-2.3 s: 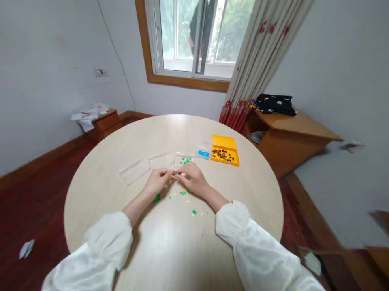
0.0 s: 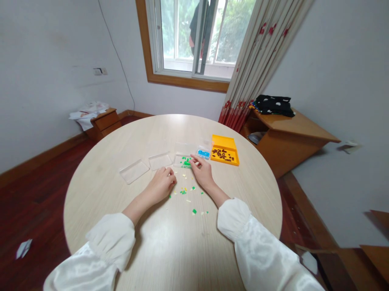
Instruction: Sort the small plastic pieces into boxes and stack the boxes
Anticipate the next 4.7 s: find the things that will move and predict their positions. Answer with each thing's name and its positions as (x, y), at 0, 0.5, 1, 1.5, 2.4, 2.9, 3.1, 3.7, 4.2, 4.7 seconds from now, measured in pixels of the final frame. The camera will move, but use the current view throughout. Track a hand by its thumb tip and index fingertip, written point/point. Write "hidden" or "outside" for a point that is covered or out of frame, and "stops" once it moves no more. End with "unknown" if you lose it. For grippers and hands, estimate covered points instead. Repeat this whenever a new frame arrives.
small green plastic piece: (183, 189) (183, 189) (183, 189) (183, 189) (183, 189) (183, 188) (183, 188) (171, 166) (170, 166) (176, 172)
left hand: (172, 182)/(176, 185) (176, 174)/(175, 176) (170, 165)/(168, 157) (177, 171)/(175, 170) (174, 167)/(175, 173) (192, 194)/(197, 189) (184, 187)/(188, 186) (173, 167)/(171, 171) (174, 168)/(171, 171) (177, 173)/(176, 175)
right hand: (190, 161)/(189, 156) (190, 161)/(188, 157) (190, 162)/(187, 158) (180, 171)/(173, 168) (190, 160)/(190, 157) (191, 160)/(190, 157) (191, 160)/(190, 157) (191, 161)/(189, 158) (189, 162)/(185, 159) (176, 175)/(172, 173)

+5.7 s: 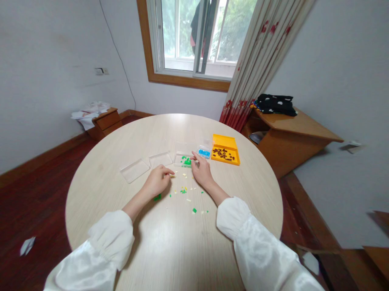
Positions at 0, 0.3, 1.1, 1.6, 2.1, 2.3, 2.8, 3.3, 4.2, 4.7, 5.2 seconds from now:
small green plastic piece: (181, 191) (182, 191) (173, 180) (172, 180) (175, 185) (176, 187) (176, 186) (177, 186) (176, 171) (188, 163) hidden
left hand: (168, 176)/(175, 175) (171, 187)/(182, 193) (168, 178)/(175, 180) (171, 180)/(172, 182) (174, 181)/(176, 182) (175, 185)/(177, 186) (173, 186)/(177, 188) (174, 187)/(178, 188) (178, 173)/(177, 173) (166, 171)/(163, 176) (153, 192)/(157, 199)
right hand: (193, 162)/(190, 151) (192, 161)/(189, 153) (192, 161)/(188, 155) (192, 161)/(188, 156) (191, 161)/(187, 157) (191, 161)/(187, 156) (192, 161)/(187, 157) (191, 161)/(186, 157) (175, 174)/(172, 172) (188, 165)/(185, 164) (190, 162)/(185, 155)

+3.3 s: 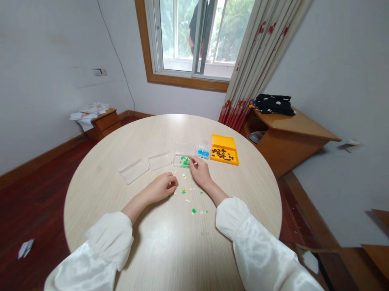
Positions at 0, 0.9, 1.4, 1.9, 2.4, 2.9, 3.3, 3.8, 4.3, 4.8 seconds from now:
green square plastic tile: (158, 197) (158, 197) (158, 197) (158, 197) (164, 188) (168, 182) (171, 178) (173, 181) (182, 168) hidden
small green plastic piece: (176, 187) (175, 172) (187, 163) hidden hidden hidden hidden hidden hidden hidden
left hand: (173, 187)/(177, 189) (177, 174)/(176, 174) (165, 172)/(162, 177) (152, 193)/(156, 200) (152, 198)/(167, 192) (165, 188)/(175, 181) (161, 174)/(166, 176) (159, 172)/(162, 173) stops
right hand: (190, 162)/(185, 158) (174, 175)/(171, 173) (187, 165)/(184, 165) (189, 163)/(184, 156) (189, 162)/(184, 157) (173, 180)/(173, 178) (174, 182)/(172, 182) (174, 184)/(176, 182) (182, 167)/(182, 169) (187, 162)/(186, 158)

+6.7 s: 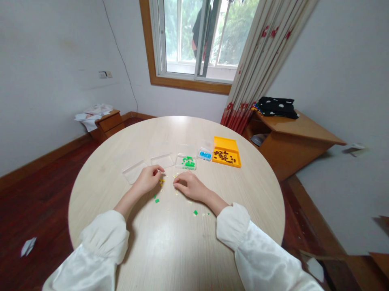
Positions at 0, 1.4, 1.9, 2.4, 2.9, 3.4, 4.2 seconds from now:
green square plastic tile: (157, 200) (157, 200) (157, 201) (169, 186) (162, 191) (163, 193) (193, 164)
tiny green plastic piece: (174, 185) (194, 160) hidden hidden hidden hidden hidden
left hand: (160, 173)/(165, 174) (164, 183)/(159, 185) (161, 201)/(153, 195) (168, 178)/(160, 183) (160, 200)/(150, 195) (158, 200)/(152, 195) (156, 196)/(152, 197)
right hand: (174, 185)/(173, 187) (194, 161)/(193, 159) (193, 162)/(192, 161) (173, 185)/(170, 185) (169, 191)/(166, 186) (163, 196)/(163, 194) (193, 159)/(192, 161)

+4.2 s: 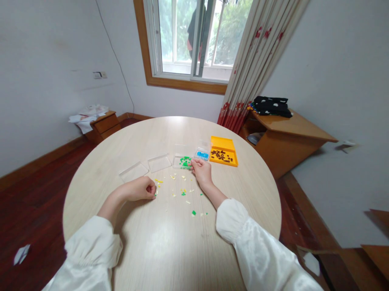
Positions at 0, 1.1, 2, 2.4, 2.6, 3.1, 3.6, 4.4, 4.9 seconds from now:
small green plastic brick: (183, 194) (183, 194) (183, 194) (183, 194) (183, 194) (171, 184) (171, 185) (172, 176) (173, 177)
tiny green plastic piece: (155, 196) (170, 178) (190, 162) hidden hidden hidden hidden hidden hidden
left hand: (154, 198)/(150, 199) (173, 179)/(167, 185) (175, 181)/(174, 186) (180, 193)/(186, 195) (178, 194)/(185, 195) (168, 183)/(175, 183) (169, 184)/(173, 184) (171, 177)/(173, 176) (174, 176)/(169, 173)
right hand: (190, 159)/(190, 161) (170, 181)/(166, 179) (189, 162)/(186, 162) (191, 163)/(188, 157) (190, 163)/(187, 158) (186, 167)/(181, 165) (185, 168)/(180, 168) (182, 172)/(176, 171) (174, 178)/(170, 178)

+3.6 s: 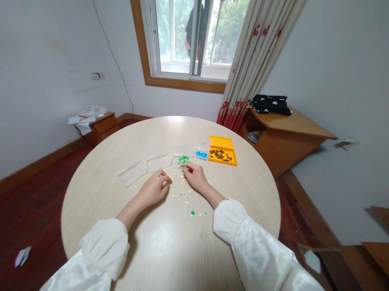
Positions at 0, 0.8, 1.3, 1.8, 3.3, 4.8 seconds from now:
small green plastic brick: (169, 185) (170, 176) (171, 177) hidden hidden hidden
left hand: (167, 184)/(172, 185) (169, 177)/(171, 176) (172, 177)/(167, 173) (172, 177)/(172, 181) (167, 175)/(168, 176) (172, 193)/(185, 196)
right hand: (183, 168)/(178, 168) (180, 172)/(175, 171) (172, 178)/(168, 179) (190, 159)/(190, 157) (180, 169)/(176, 166) (191, 159)/(188, 154)

